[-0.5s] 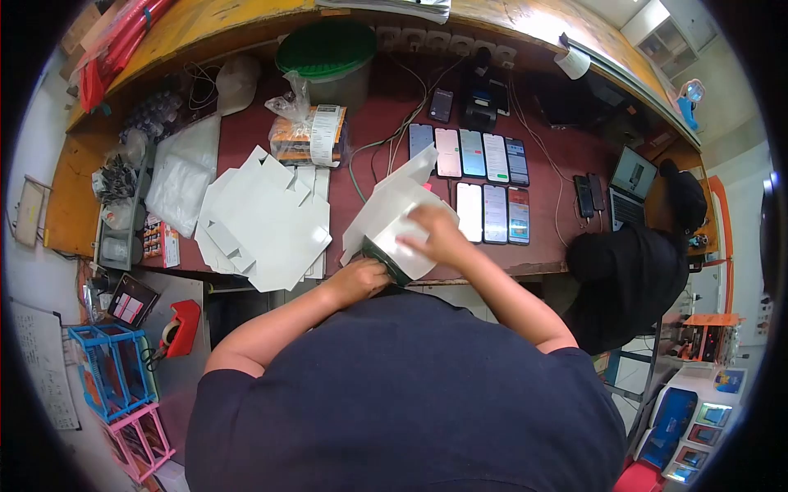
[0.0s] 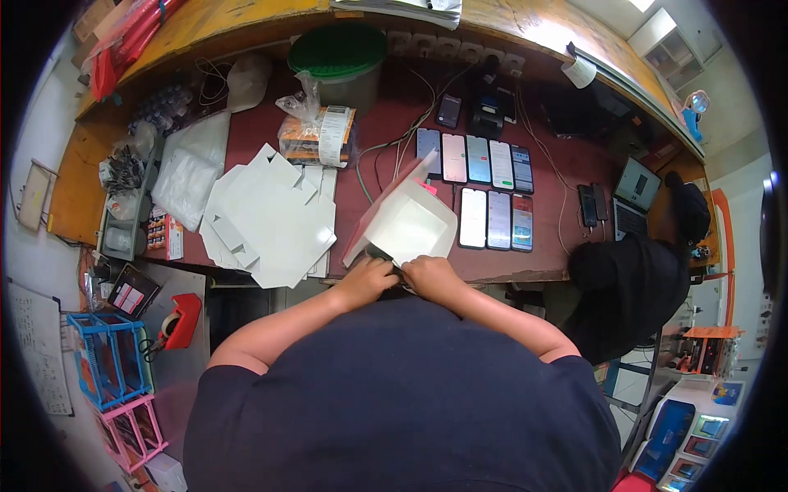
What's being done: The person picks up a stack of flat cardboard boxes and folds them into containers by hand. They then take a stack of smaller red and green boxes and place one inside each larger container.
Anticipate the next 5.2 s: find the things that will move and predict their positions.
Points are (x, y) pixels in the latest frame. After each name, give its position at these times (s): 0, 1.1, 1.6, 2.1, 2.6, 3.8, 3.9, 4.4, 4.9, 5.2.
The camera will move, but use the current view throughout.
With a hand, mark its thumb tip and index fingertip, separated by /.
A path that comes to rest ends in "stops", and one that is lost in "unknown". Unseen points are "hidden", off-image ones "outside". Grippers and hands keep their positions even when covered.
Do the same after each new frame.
red and green cardboard box with white inside: (408, 223) (420, 196) stops
red and green cardboard box with white inside: (272, 215) (272, 215) (262, 211) (264, 216) (222, 213) (200, 161) (205, 159) (270, 174) (241, 145) (227, 132)
left hand: (386, 284)/(394, 281) (279, 257)/(282, 248) (231, 245)/(235, 238) (232, 204)/(242, 198) (189, 190)/(197, 177) (204, 183)/(216, 153) (196, 174)/(213, 138) (196, 132)/(214, 115) (211, 135)/(226, 139) (224, 146)/(234, 130)
right hand: (405, 273)/(412, 274) (282, 200)/(301, 190) (286, 182)/(286, 161) (273, 186)/(265, 172) (195, 193)/(191, 174) (221, 201)/(216, 189) (234, 189)/(224, 170) (267, 232)/(270, 179) (242, 177)/(252, 174) (232, 193)/(255, 179)

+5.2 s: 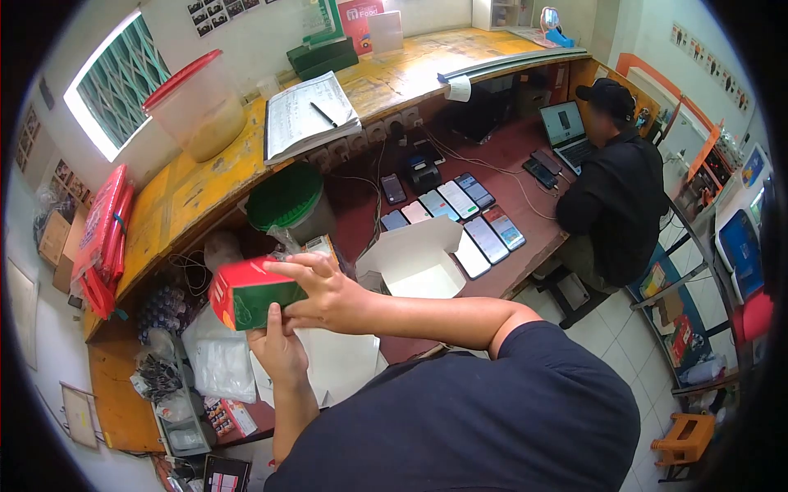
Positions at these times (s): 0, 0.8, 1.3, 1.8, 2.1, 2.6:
red and green cardboard box with white inside: (259, 296) (267, 317) (288, 300) (277, 331) (300, 318) (430, 258)
left hand: (265, 306)/(265, 291) (271, 306)/(272, 286) (333, 309)/(333, 294) (325, 306)/(313, 296) (347, 309)/(334, 295) (408, 343)/(414, 306)
right hand: (295, 333)/(306, 315) (317, 327)/(324, 314) (318, 306)/(324, 290) (325, 314)/(317, 306) (342, 297)/(342, 280) (461, 252)/(461, 242)

